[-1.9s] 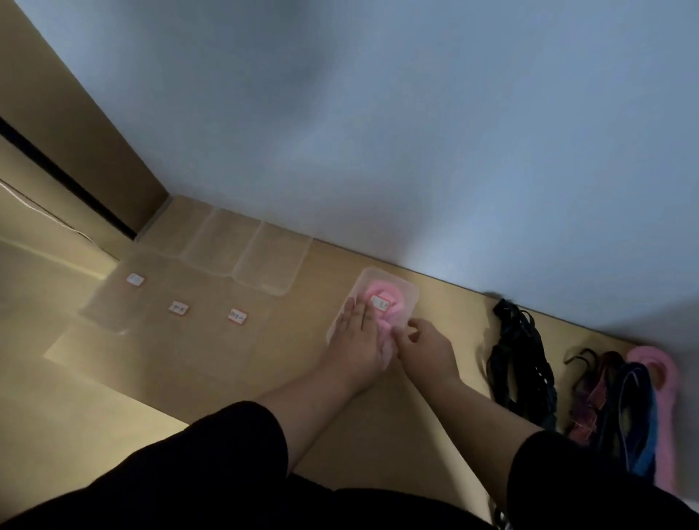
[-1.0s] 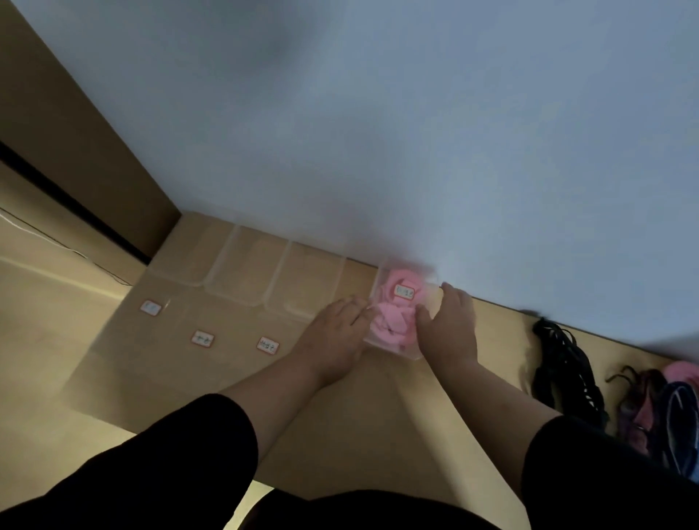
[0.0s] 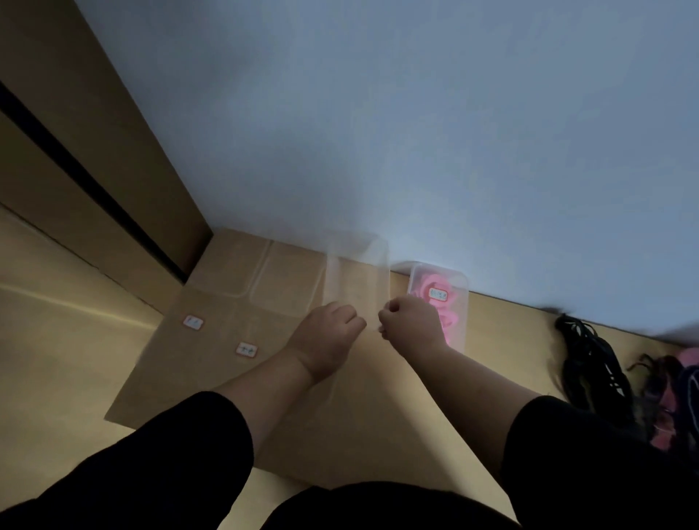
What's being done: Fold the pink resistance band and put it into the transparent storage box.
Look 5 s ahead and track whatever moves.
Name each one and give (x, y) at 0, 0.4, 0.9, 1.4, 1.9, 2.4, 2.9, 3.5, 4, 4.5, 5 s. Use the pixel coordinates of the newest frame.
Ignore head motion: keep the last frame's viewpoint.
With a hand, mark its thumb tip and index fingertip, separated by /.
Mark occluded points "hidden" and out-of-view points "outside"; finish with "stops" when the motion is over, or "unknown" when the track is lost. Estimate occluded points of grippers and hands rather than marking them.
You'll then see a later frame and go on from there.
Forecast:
open transparent storage box: (356, 279) (439, 304) (544, 378) (536, 430) (535, 439) stops
pink resistance band: (690, 358) (690, 358) (690, 358) (690, 358) (690, 358) (690, 358) outside outside outside outside outside
left hand: (344, 336)/(351, 331) (411, 354)/(427, 351) (527, 433)/(527, 432) (523, 497)/(519, 489) (633, 525)/(614, 512) outside outside outside outside outside outside
right hand: (387, 315)/(384, 327) (472, 348)/(471, 355) (579, 423)/(574, 397) (564, 484)/(562, 456) (633, 497)/(624, 474) outside outside outside outside outside outside

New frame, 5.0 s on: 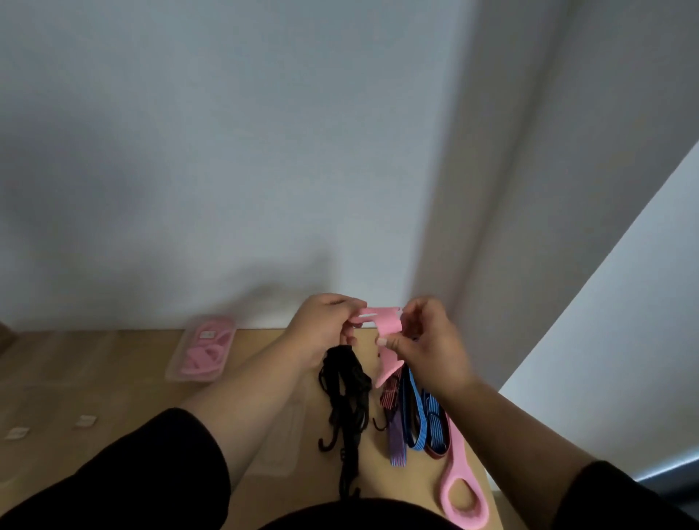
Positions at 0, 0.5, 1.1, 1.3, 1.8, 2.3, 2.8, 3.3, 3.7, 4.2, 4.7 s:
pink resistance band: (386, 330) (358, 341) (341, 329) (339, 312) (320, 316) (316, 348) (312, 351) (308, 343) (306, 355) stops
left hand: (362, 306)/(368, 311) (342, 310)/(348, 332) (343, 287)/(344, 288) (335, 268)/(338, 272) (305, 282)/(307, 283) (304, 338)/(312, 344) (295, 348)/(305, 356) (308, 377)/(314, 360) (296, 373)/(305, 358) (295, 364)/(300, 351) (289, 372)/(275, 331)
right hand: (376, 339)/(397, 314) (357, 330)/(353, 324) (335, 355)/(332, 329) (326, 362)/(324, 347) (318, 344)/(314, 341) (303, 355)/(315, 318) (308, 340)/(292, 334) (292, 339)/(282, 308) (296, 337)/(289, 335) (299, 318)/(303, 358) (299, 338)/(291, 336)

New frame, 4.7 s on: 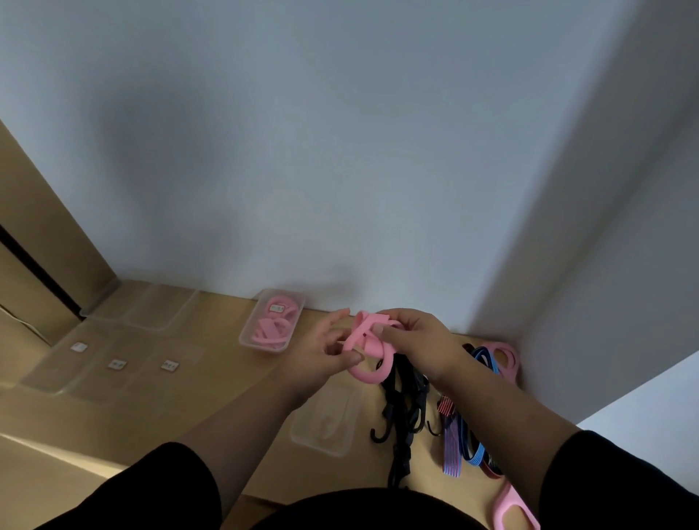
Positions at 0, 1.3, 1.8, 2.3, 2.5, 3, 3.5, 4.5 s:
pink resistance band: (370, 344) (371, 376) (340, 373) (321, 372) (322, 379) (324, 377) (330, 370) (339, 377)
blue striped bungee straps: (476, 428) (476, 428) (476, 428) (476, 428) (476, 428) (476, 428) (476, 428) (486, 388)
left hand: (363, 360)/(350, 317) (349, 366)/(351, 358) (324, 370)/(328, 361) (320, 377)/(315, 365) (325, 378)/(318, 373) (319, 376)/(317, 370) (329, 365)/(322, 356) (462, 435)/(470, 416)
right hand: (376, 328)/(368, 325) (364, 369)/(356, 369) (333, 367)/(326, 361) (319, 364)/(329, 352) (325, 367)/(328, 368) (327, 371)/(333, 369) (345, 365)/(349, 354) (491, 439)/(486, 436)

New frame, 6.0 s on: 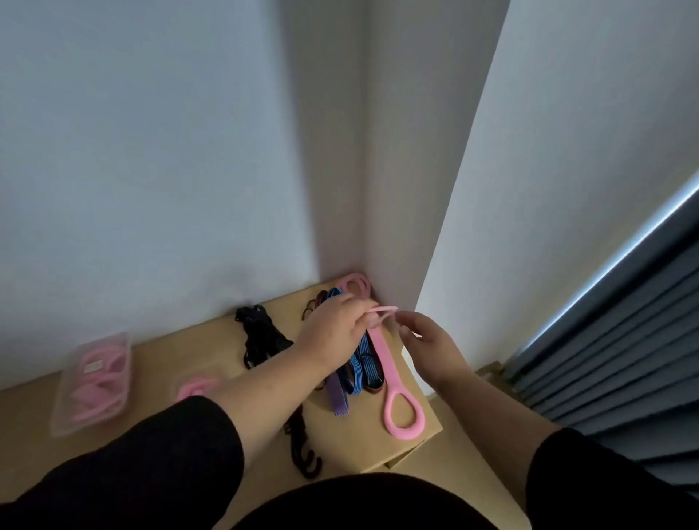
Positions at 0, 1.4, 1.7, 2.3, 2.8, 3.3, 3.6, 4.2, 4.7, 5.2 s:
pink resistance band: (378, 318) (233, 306) (215, 326) (182, 335) (128, 340) (87, 348) (88, 351) (98, 360) (91, 340) (116, 358)
left hand: (373, 310)/(378, 303) (209, 320)/(201, 294) (203, 314)/(188, 276) (121, 288)/(133, 271) (58, 308)/(55, 280) outside outside (41, 393)/(50, 369) (37, 400)/(62, 359) (88, 389)/(104, 390)
right hand: (397, 324)/(389, 317) (210, 275)/(194, 278) (183, 299)/(168, 311) (139, 317)/(137, 341) (81, 350)/(80, 351) (39, 370)/(37, 377) (44, 373)/(49, 393) (23, 338)/(19, 361) (37, 342)/(29, 353) (62, 341)/(36, 345)

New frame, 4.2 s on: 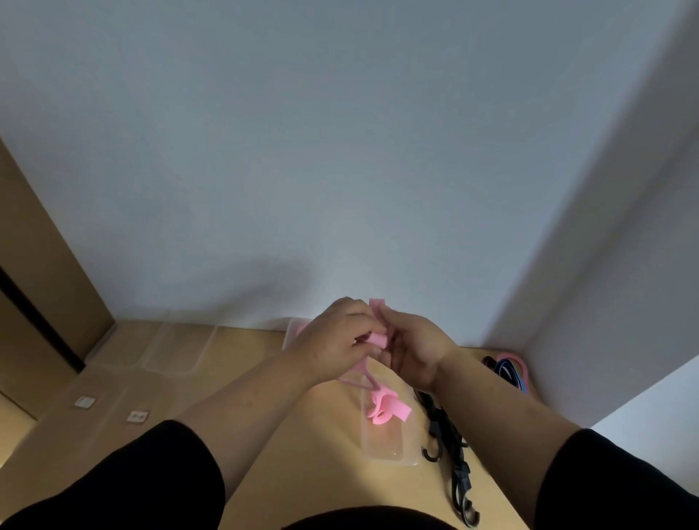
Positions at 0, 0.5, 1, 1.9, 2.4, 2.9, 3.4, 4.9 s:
pink resistance band: (376, 337) (373, 321) (383, 341) (371, 343) (371, 342) (373, 347) (368, 355) (397, 438)
left hand: (376, 345)/(384, 331) (380, 348)/(373, 326) (391, 355)/(389, 361) (365, 316)/(386, 336) (370, 322)/(381, 332) (370, 329)/(378, 333) (356, 359)/(363, 349) (401, 415)/(391, 414)
right hand: (378, 303)/(355, 316) (376, 309)/(364, 314) (389, 314)/(379, 311) (388, 348)/(364, 337) (375, 337)/(366, 318) (371, 347)/(371, 347) (378, 364)/(373, 357) (409, 427)/(407, 422)

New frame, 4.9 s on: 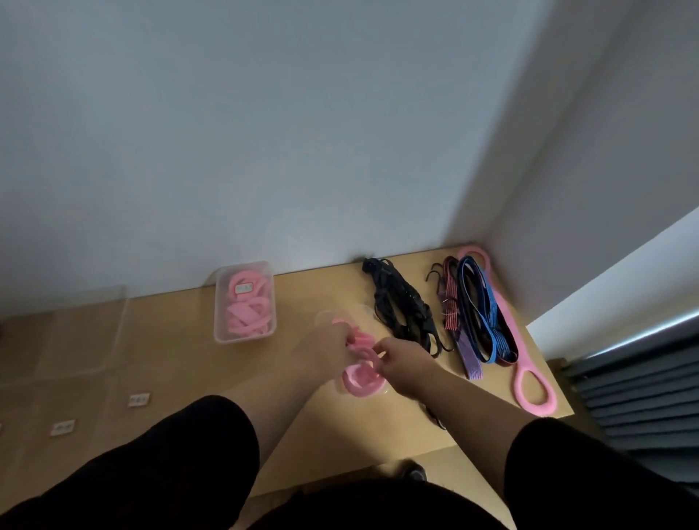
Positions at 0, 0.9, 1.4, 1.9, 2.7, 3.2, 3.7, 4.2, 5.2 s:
pink resistance band: (511, 326) (511, 326) (511, 326) (511, 326) (511, 326) (511, 326) (657, 336) (685, 360) (675, 333)
left hand: (363, 348)/(353, 348) (351, 362)/(350, 346) (350, 363)/(350, 348) (351, 368)/(351, 353) (468, 384)/(465, 355) (530, 411)/(529, 395) (527, 424)/(534, 404) (537, 412)/(539, 386) (604, 248)/(595, 263)
right hand: (373, 357)/(371, 351) (366, 354)/(377, 330) (360, 356)/(378, 321) (361, 371)/(384, 325) (470, 398)/(479, 353) (556, 424)/(541, 406) (557, 420)/(536, 399) (558, 402)/(545, 389) (679, 240)/(646, 234)

